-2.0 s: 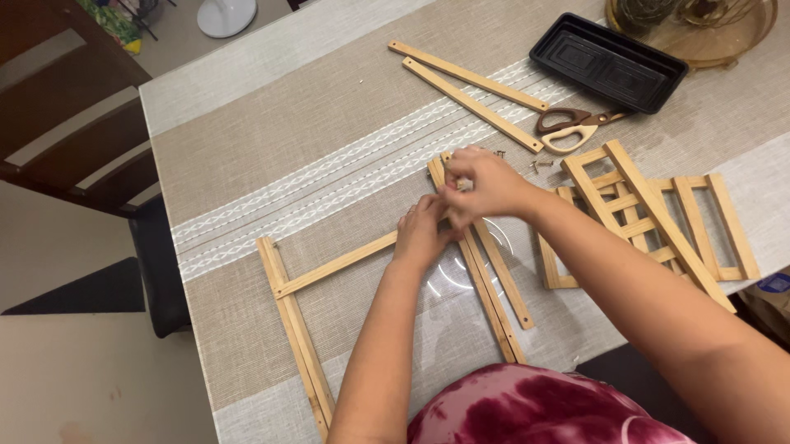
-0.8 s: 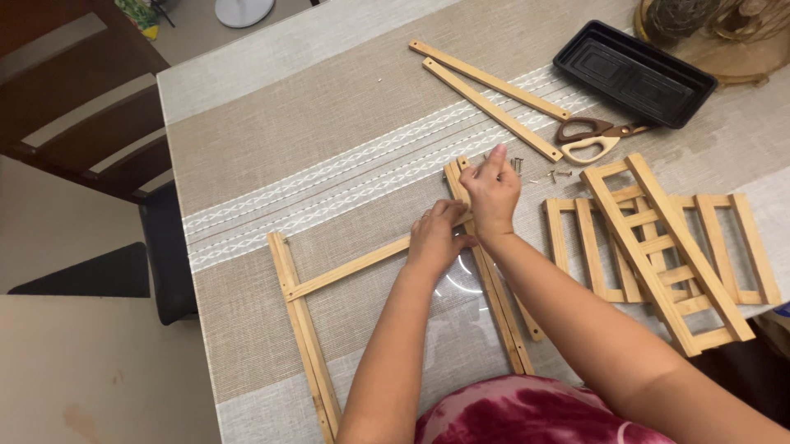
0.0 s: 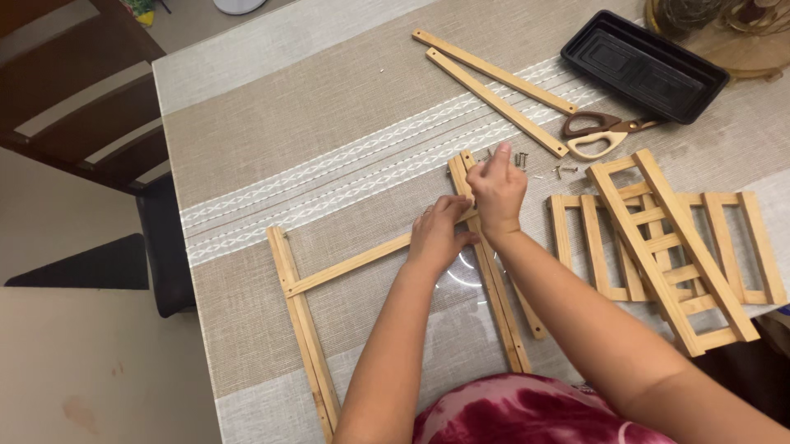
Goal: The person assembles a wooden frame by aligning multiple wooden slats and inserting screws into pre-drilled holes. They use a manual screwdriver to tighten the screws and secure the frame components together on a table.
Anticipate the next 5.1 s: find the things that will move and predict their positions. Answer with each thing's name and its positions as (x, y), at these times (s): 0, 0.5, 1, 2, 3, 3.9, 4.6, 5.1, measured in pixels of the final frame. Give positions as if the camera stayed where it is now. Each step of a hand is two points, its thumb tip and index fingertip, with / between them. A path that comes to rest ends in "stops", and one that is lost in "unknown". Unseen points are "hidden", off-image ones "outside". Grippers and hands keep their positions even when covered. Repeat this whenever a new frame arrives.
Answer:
small black screwdriver: hidden (486, 196) (465, 202) (473, 201) (480, 206) (476, 200) (482, 194) (477, 193)
double wooden side rail: (490, 268) (490, 267) (495, 262) (505, 255) (508, 270) (505, 270) (501, 266) (501, 262)
left hand: (476, 240)/(468, 204) (458, 221)/(467, 202) (463, 221)/(464, 203) (462, 219)/(465, 204) (479, 225)/(470, 197) stops
right hand: (484, 151)/(475, 174) (480, 195)/(488, 188) (484, 197)/(469, 193) (477, 212)/(493, 194) (487, 211)/(503, 203) (467, 170)/(468, 169) (478, 175)/(483, 182) (472, 163)/(475, 174)

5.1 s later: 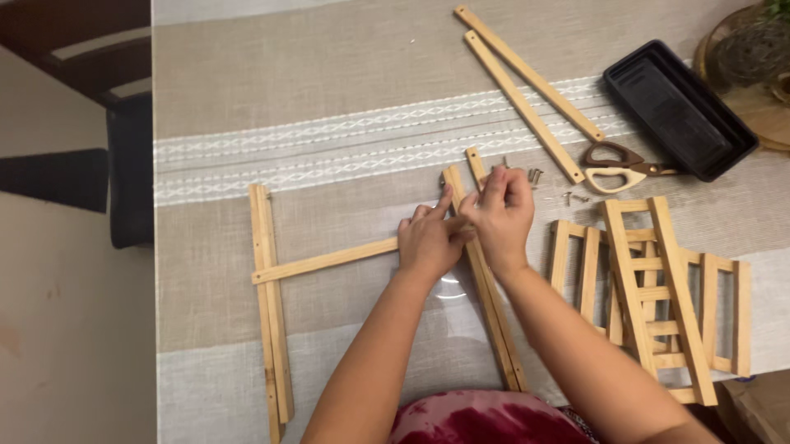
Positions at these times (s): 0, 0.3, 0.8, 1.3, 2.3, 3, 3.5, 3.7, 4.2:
small black screwdriver: (481, 210) (483, 216) (491, 212) (494, 202) (482, 215) (487, 207) (492, 210) (497, 207) (473, 239)
left hand: (469, 236)/(469, 221) (469, 234)/(474, 215) (470, 234)/(475, 212) (475, 232)/(475, 209) (473, 232)/(474, 209) (475, 232)/(473, 208) (474, 232)/(473, 208) (475, 231)/(473, 207) (471, 226)/(476, 194)
right hand: (485, 178)/(484, 190) (479, 175)/(481, 186) (476, 197)/(501, 200) (492, 190)/(504, 182) (472, 218)/(486, 211) (486, 200)/(486, 182) (489, 203)/(495, 186) (497, 198)/(505, 182) (497, 217)/(486, 213)

